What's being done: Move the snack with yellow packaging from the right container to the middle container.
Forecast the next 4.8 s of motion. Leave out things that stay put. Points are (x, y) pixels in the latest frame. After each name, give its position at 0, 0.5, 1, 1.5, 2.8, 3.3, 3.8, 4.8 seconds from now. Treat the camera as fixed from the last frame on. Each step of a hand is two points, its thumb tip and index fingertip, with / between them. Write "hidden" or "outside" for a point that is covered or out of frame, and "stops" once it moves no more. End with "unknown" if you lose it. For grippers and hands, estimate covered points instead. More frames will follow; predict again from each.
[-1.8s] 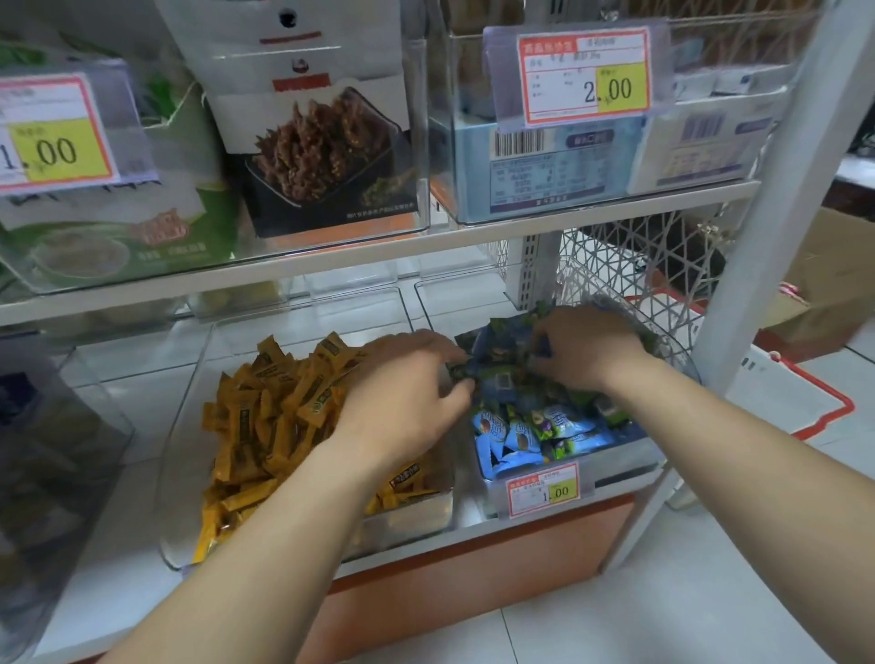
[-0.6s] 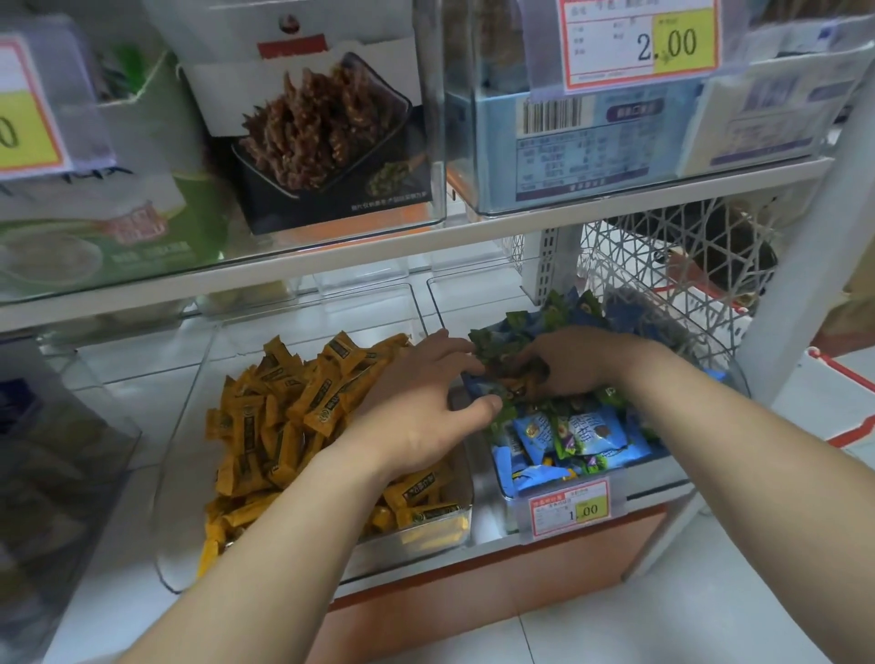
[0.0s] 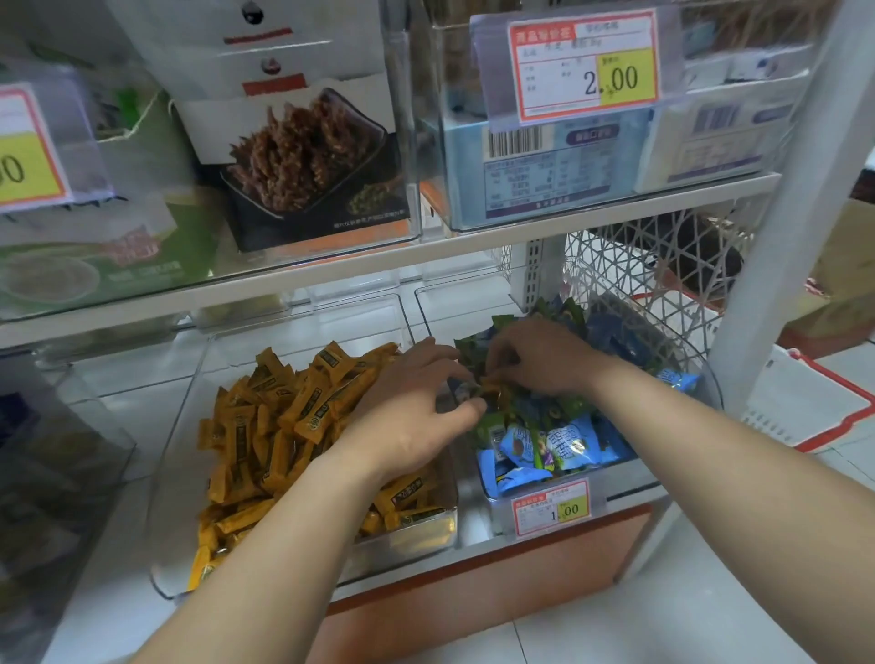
bunch of yellow snack packets: (492, 387) (482, 335) (415, 323) hidden hidden hidden hidden hidden
left hand: (485, 402)/(474, 382) (512, 364)/(454, 290) (421, 331)/(414, 305) (466, 391)/(456, 349) (426, 358)/(412, 330) (529, 472)/(509, 436) (525, 447)/(511, 420) (474, 412)/(462, 366)
right hand: (487, 373)/(488, 377) (488, 308)/(486, 311) (463, 298)/(459, 307) (495, 432)/(490, 408) (481, 371)/(482, 373) (523, 398)/(505, 400) (515, 400)/(515, 404) (505, 434)/(502, 424)

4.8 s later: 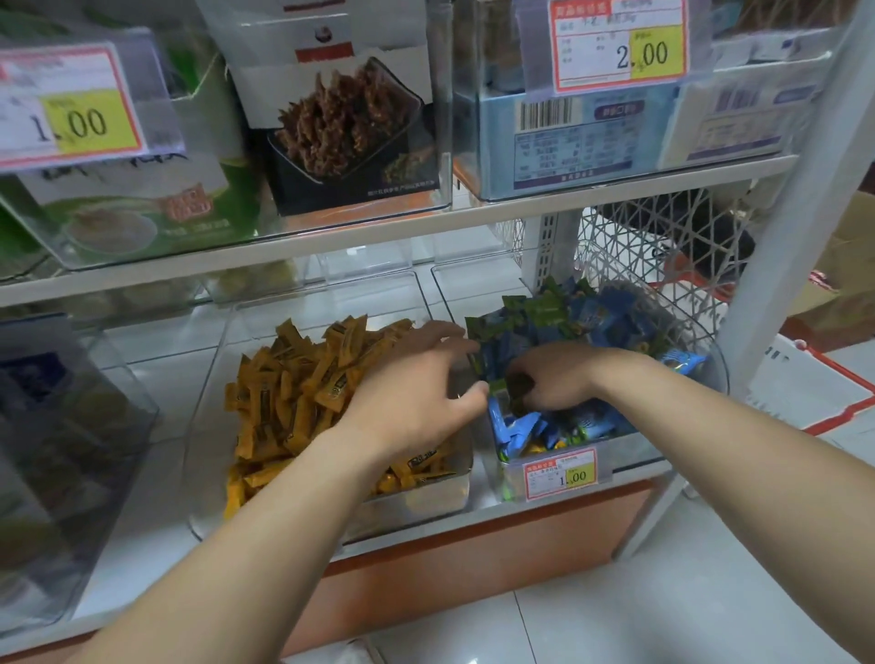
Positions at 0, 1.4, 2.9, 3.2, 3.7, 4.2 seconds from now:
bunch of yellow snack packets: hidden hidden (500, 321) (481, 323) (427, 330) (391, 335)
left hand: (490, 380)/(477, 339) (505, 393)/(482, 336) (511, 362)/(474, 292) (493, 328)/(473, 281) (443, 342)/(433, 296) (398, 350)/(393, 308)
right hand: (515, 407)/(513, 398) (513, 409)/(520, 398) (501, 331)/(498, 321) (487, 298)/(485, 308) (490, 304)/(485, 305) (502, 400)/(497, 382)

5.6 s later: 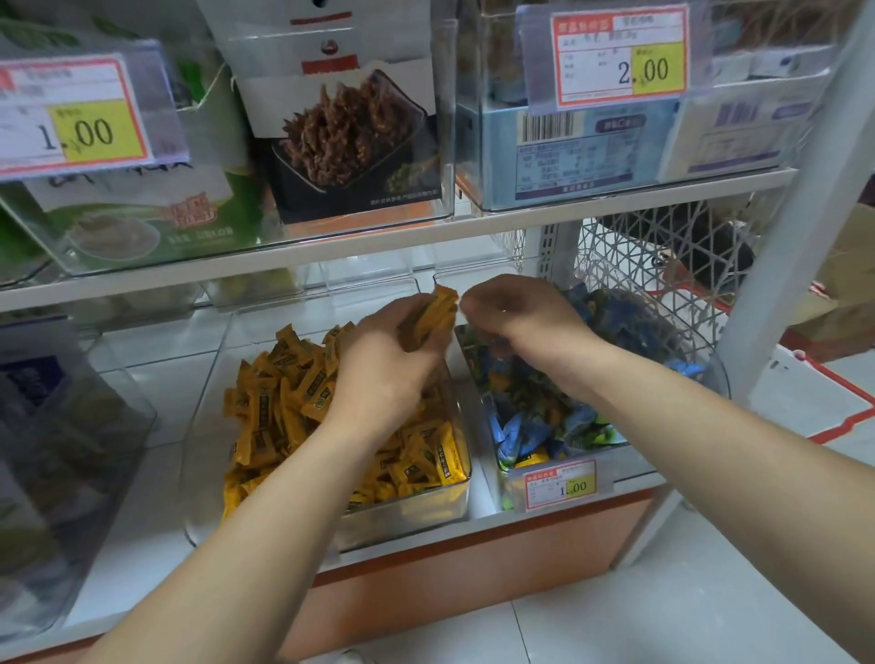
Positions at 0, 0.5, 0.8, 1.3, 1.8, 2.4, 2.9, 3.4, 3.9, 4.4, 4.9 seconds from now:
yellow snack packet: (435, 315) (411, 360) hidden hidden hidden hidden hidden hidden hidden hidden hidden
yellow snack packet: hidden (506, 364) (501, 342) (409, 348) hidden hidden hidden hidden hidden hidden hidden
yellow snack packet: (533, 459) (533, 459) (533, 459) (533, 459) (533, 459) (516, 461) (521, 460) (508, 463) (526, 460) (531, 399) (514, 345)
left hand: (448, 326)/(446, 306) (425, 370)/(421, 334) (457, 350)/(445, 303) (411, 354)/(407, 326) (511, 449)/(506, 391) (510, 448)/(504, 398) (509, 447)/(502, 397) (513, 449)/(502, 400) (515, 449)/(504, 397) (520, 433)/(504, 367) (517, 351)/(517, 315)
right hand: (463, 300)/(464, 306) (499, 377)/(492, 369) (510, 314)/(503, 315) (520, 423)/(522, 424) (533, 499)/(539, 460) (504, 482)/(519, 453) (502, 482)/(519, 447) (492, 491)/(497, 460) (492, 480)/(512, 462) (535, 365)/(543, 377) (528, 329)/(528, 331)

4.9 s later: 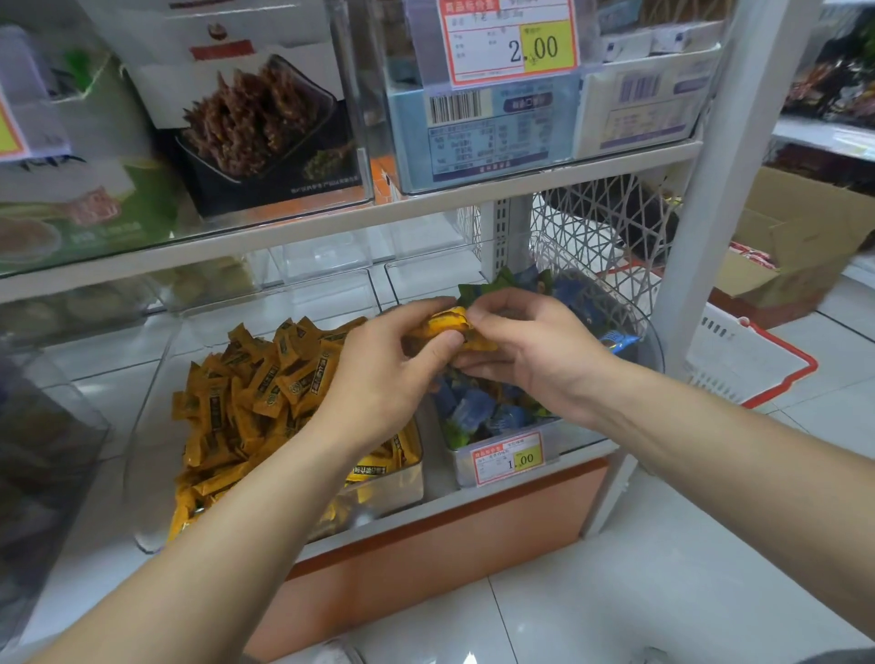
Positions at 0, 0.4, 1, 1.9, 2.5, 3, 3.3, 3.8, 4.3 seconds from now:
yellow snack packet: (448, 326) (357, 350) hidden hidden hidden hidden hidden hidden hidden
bunch of yellow snack packets: hidden hidden hidden (486, 440) (499, 410) (500, 368) (478, 340) (440, 338) (369, 406)
left hand: (455, 332)/(455, 297) (368, 370)/(347, 309) (440, 409)/(437, 349) (434, 408)/(437, 349) (437, 408)/(437, 350) (449, 391)/(437, 330) (460, 334)/(446, 304) (424, 303)/(425, 300) (375, 349)/(357, 302)
right hand: (466, 311)/(466, 313) (462, 425)/(456, 413) (447, 409)/(449, 416) (456, 441)/(464, 422) (471, 427)/(460, 418) (475, 338)/(469, 334) (452, 308)/(451, 285) (428, 301)/(448, 294) (462, 426)/(444, 412)

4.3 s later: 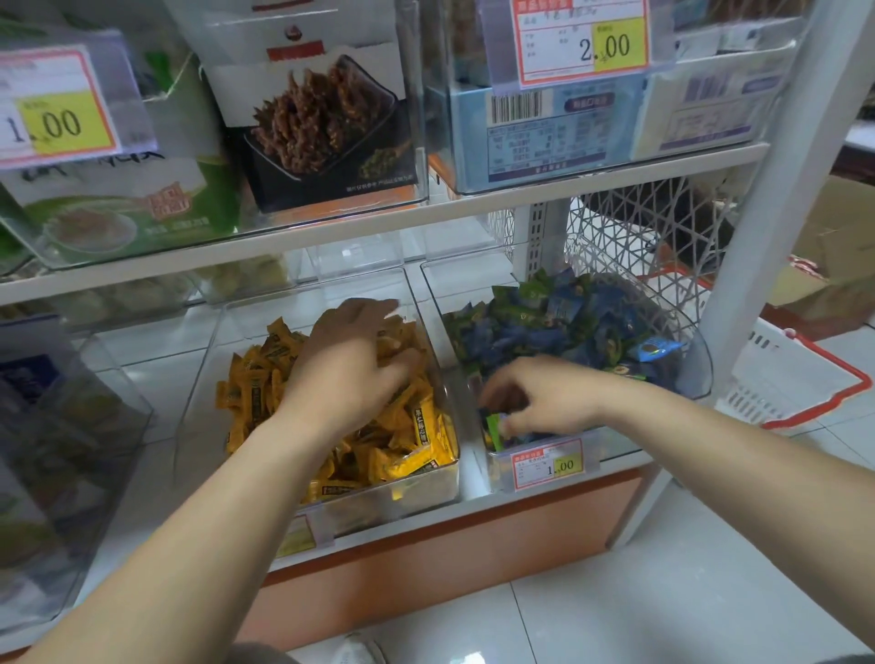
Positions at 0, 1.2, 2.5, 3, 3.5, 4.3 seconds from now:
bunch of yellow snack packets: hidden (527, 423) (499, 440) (510, 424) (521, 407) (499, 326)
left hand: (415, 347)/(397, 300) (497, 372)/(483, 311) (499, 426)/(489, 385) (497, 429)/(488, 382) (498, 425)/(488, 379) (512, 340)/(493, 309)
right hand: (497, 428)/(478, 413) (498, 348)/(497, 342) (496, 433)/(490, 434) (485, 445)/(492, 467) (506, 420)/(487, 419) (493, 310)/(490, 306)

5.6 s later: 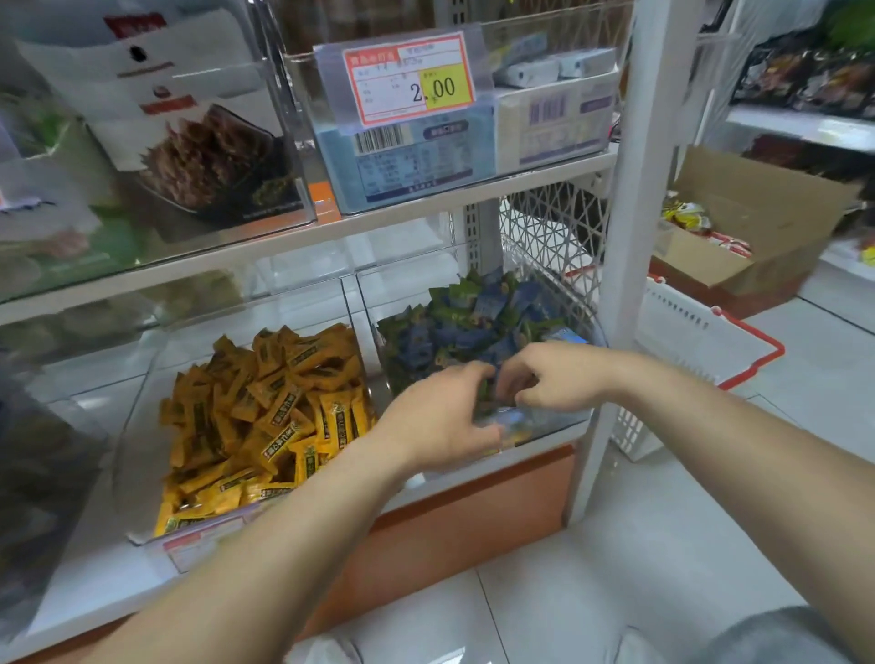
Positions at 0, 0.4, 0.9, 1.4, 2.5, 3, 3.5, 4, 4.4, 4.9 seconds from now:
yellow snack packet: hidden (526, 431) (526, 431) (526, 431) (355, 347) (298, 368) hidden hidden hidden hidden
yellow snack packet: hidden hidden hidden hidden (476, 406) (475, 402) (468, 391) (446, 355) (342, 338) hidden
left hand: (509, 425)/(496, 368) (521, 458)/(497, 437) (532, 449)/(503, 399) (535, 441)/(509, 409) (383, 356)/(369, 337) (322, 373)/(312, 341) (349, 374)/(342, 328) (314, 355)/(317, 324) (354, 344)/(352, 321) (409, 373)/(404, 336)
right hand: (517, 400)/(495, 400) (541, 416)/(519, 413) (544, 433)/(510, 398) (544, 424)/(516, 396) (512, 410)/(474, 391) (479, 413)/(459, 392) (469, 398)/(457, 399) (446, 325)/(442, 327) (435, 328)/(432, 342) (509, 402)/(516, 394)

